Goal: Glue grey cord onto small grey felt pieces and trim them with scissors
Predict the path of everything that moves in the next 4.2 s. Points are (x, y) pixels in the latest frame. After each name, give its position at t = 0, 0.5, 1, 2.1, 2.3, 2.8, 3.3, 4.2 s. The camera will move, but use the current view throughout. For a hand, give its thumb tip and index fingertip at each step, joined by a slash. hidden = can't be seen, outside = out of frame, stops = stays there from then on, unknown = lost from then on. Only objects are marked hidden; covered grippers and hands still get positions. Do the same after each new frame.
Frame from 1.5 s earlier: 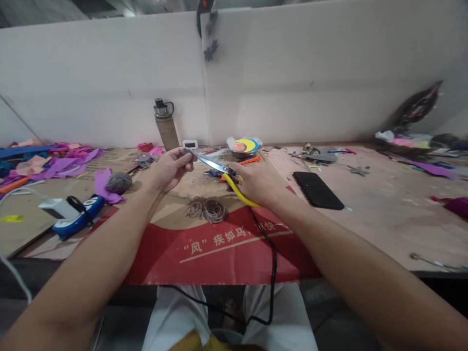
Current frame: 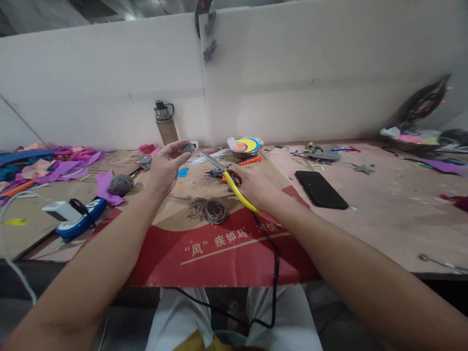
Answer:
left hand: (192, 154)/(188, 141) (196, 158)/(191, 143) (197, 160)/(190, 145) (197, 157)/(195, 158) (197, 159)/(197, 158) (196, 160)/(197, 161) (197, 159)/(197, 162) (195, 158)/(194, 158)

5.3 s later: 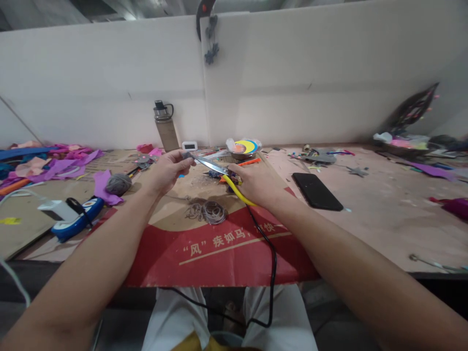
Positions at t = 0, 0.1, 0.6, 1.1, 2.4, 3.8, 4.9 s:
yellow-handled scissors: (226, 175) (226, 174) (224, 177) (236, 173) (228, 184) (207, 175) (211, 176)
small grey felt piece: (187, 155) (187, 156) (187, 158) (190, 161) (192, 164) (168, 151) (173, 152)
left hand: (195, 161)/(194, 160) (194, 160)/(194, 159) (196, 160)/(193, 164) (196, 163)/(196, 165) (198, 166)/(198, 169) (174, 155)/(173, 158) (180, 155)/(179, 158)
right hand: (231, 179)/(229, 173) (231, 178)/(229, 172) (231, 181)/(227, 178) (232, 185)/(224, 170) (235, 188)/(227, 185) (211, 178)/(209, 173) (216, 177)/(214, 173)

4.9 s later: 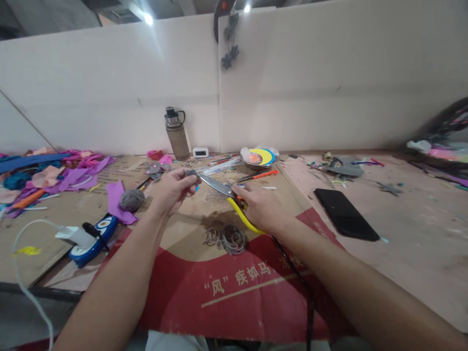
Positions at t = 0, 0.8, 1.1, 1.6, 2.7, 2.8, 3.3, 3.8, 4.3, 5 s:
small grey felt piece: (192, 174) (193, 174) (192, 174) (193, 174) (193, 174) (193, 174) (193, 174) (195, 175) (196, 174) (202, 178)

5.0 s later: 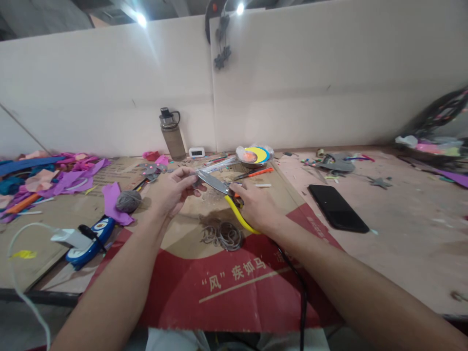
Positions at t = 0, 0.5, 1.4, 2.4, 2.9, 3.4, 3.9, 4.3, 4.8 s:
left hand: (200, 177)/(195, 174) (200, 178)/(195, 175) (200, 178)/(196, 176) (199, 175)/(201, 175) (199, 177)/(202, 174) (196, 180)/(201, 174) (199, 180)/(202, 181) (201, 182)/(202, 182) (201, 179)/(202, 177)

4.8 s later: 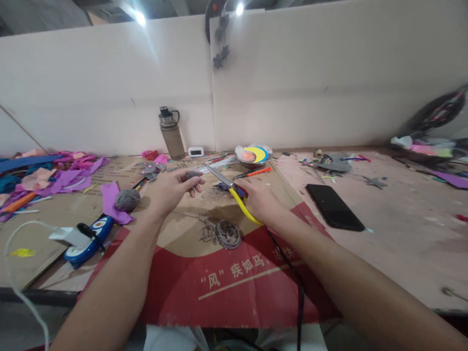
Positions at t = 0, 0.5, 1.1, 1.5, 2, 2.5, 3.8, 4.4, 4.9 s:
left hand: (201, 178)/(201, 176) (201, 176)/(202, 172) (205, 182)/(207, 183) (205, 182)/(207, 185) (201, 177)/(205, 174) (199, 176)/(198, 173) (205, 181)/(204, 185) (201, 178)/(201, 179) (202, 181)/(203, 179)

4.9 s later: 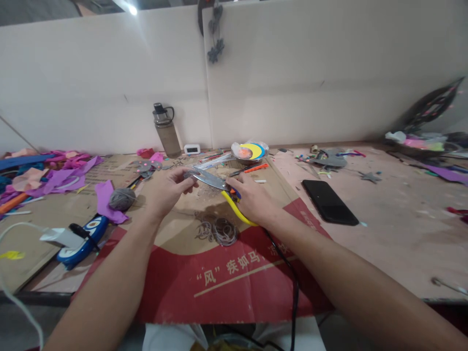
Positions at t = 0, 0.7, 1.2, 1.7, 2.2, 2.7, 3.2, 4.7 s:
left hand: (197, 179)/(198, 177) (198, 178)/(198, 182) (196, 176)/(195, 177) (196, 174)/(195, 172) (194, 174)/(192, 174) (197, 178)/(198, 178) (196, 181)/(199, 182) (194, 175)/(194, 163)

